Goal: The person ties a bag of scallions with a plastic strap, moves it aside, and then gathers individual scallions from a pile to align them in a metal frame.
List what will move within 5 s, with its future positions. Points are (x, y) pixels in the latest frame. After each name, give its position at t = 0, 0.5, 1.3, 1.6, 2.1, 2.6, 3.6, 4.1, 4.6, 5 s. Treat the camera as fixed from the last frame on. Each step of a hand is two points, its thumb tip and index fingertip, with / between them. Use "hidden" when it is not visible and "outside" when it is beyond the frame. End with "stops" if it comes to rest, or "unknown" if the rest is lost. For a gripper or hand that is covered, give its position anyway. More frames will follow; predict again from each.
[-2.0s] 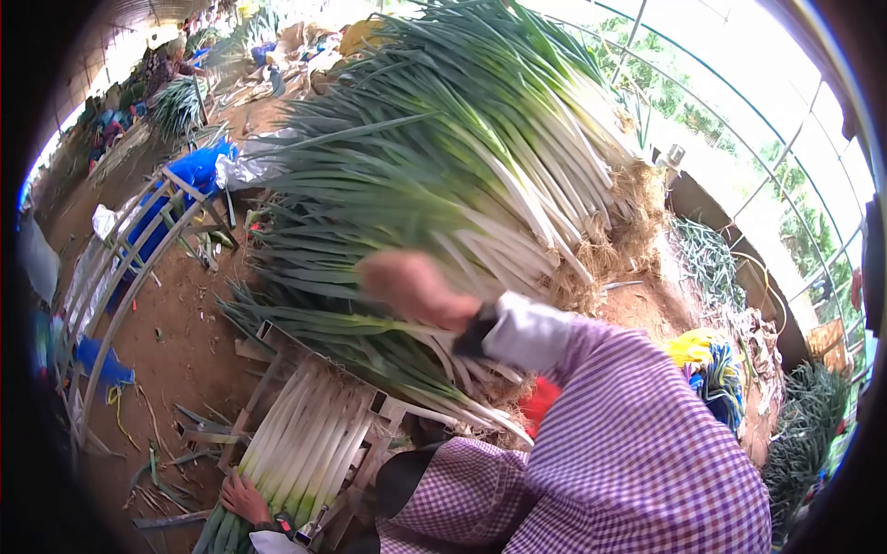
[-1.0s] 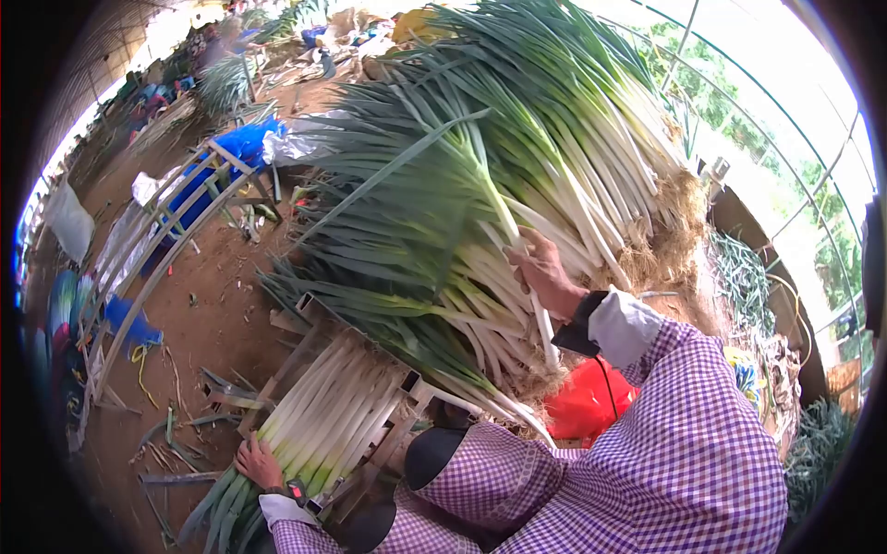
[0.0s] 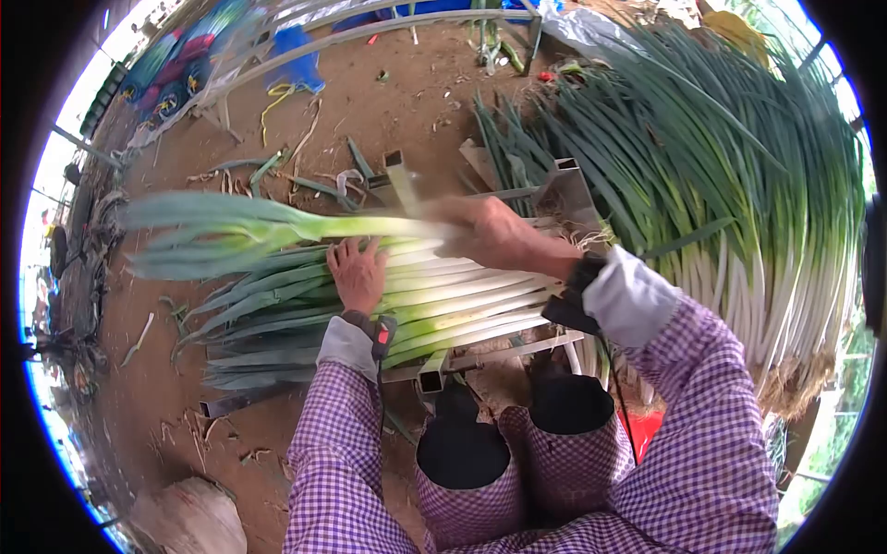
single long scallion: (353, 226) (403, 221) (394, 227) (383, 230) (379, 233) (381, 231) (398, 229) (398, 229) (398, 229) hidden
left hand: (385, 253)/(375, 238) (385, 255)/(375, 235) (387, 253)/(376, 236) (388, 252)/(377, 236) (388, 256)/(376, 240) (387, 256)/(377, 240) (388, 250)/(370, 225) (399, 268)/(372, 234) (396, 271)/(371, 237) (404, 282)/(377, 249)
right hand: (443, 247)/(427, 216) (455, 215)/(444, 206) (450, 220)/(449, 213) (440, 220)/(449, 216) (438, 222)/(445, 219) (429, 222)/(440, 220) (487, 242)/(507, 209) (484, 247)/(506, 208) (501, 269)/(526, 232) (501, 275)/(530, 234)

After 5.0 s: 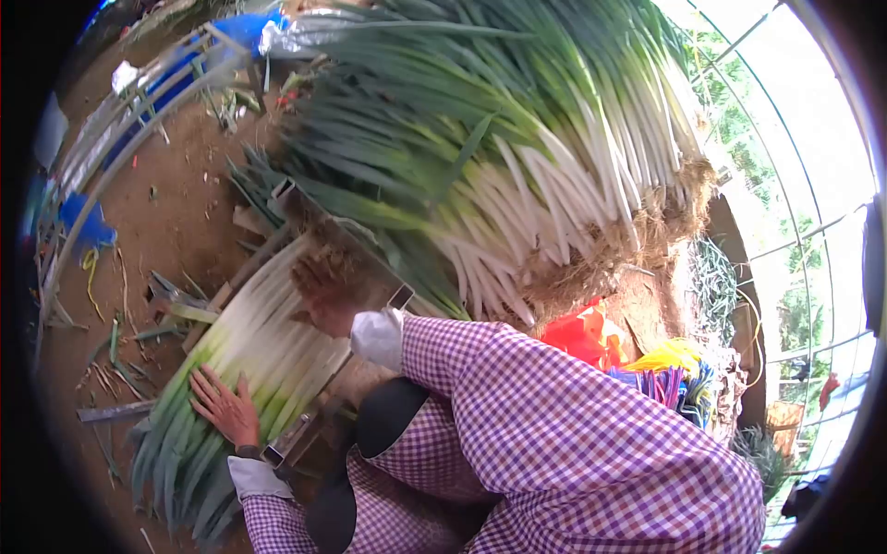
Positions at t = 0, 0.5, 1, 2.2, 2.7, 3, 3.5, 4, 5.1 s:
small bunch of scallions: hidden (636, 138) (629, 134) (597, 243) (573, 249) (596, 266) (577, 313) (571, 305) (535, 301)
left hand: (237, 377)/(200, 366) (221, 385)/(194, 369) (491, 330)/(430, 251) (578, 295)/(574, 293) (583, 302)/(585, 309) (580, 304)/(575, 309) (560, 313)/(558, 312) (543, 311)/(541, 310) (536, 310)/(534, 315)
right hand: (295, 321)/(297, 269) (439, 348)/(420, 306) (625, 226)/(633, 218) (593, 310)/(591, 293) (551, 267)/(546, 267) (590, 362)/(583, 342) (600, 378)/(577, 372) (594, 391)/(578, 376) (616, 219)/(619, 217)

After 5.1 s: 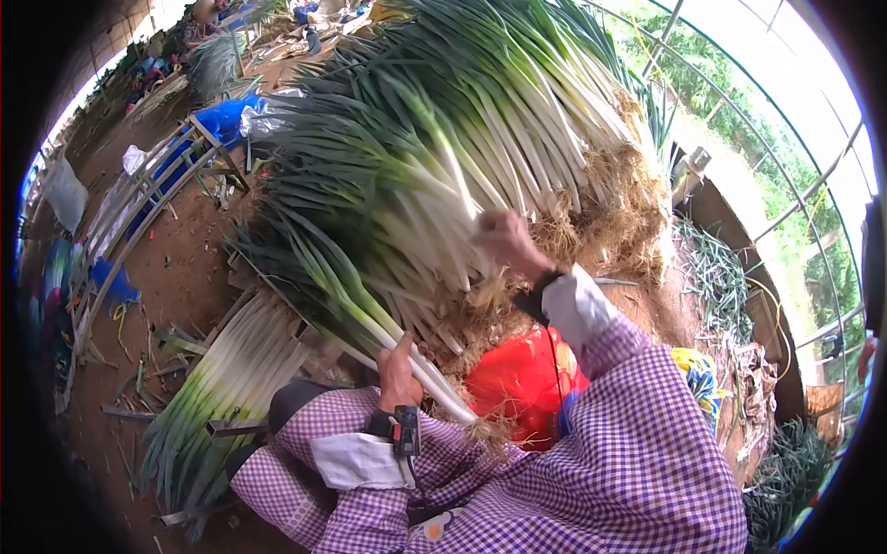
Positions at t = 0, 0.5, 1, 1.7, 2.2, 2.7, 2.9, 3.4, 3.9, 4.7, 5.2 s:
small bunch of scallions: (371, 321) (378, 323) (387, 335) (387, 357) (401, 355) (404, 353) (400, 349) (394, 350) (391, 342) (430, 373) (424, 391)
left hand: (407, 333)/(410, 338) (409, 333)/(412, 337) (419, 347)/(421, 348) (415, 364)/(421, 357) (423, 355)/(426, 352) (426, 357)/(436, 353) (425, 356)/(436, 352) (435, 363)/(439, 355) (436, 366)/(436, 354) (364, 341)/(413, 320) (350, 332)/(397, 309)
right hand: (473, 237)/(481, 235) (458, 357)/(462, 345) (483, 435)/(465, 418) (487, 439)/(468, 428) (501, 434)/(482, 430) (485, 430)/(469, 422) (481, 432)/(462, 424) (477, 430)/(458, 421) (463, 432)/(456, 433) (543, 491)/(537, 498) (557, 504)/(547, 508)

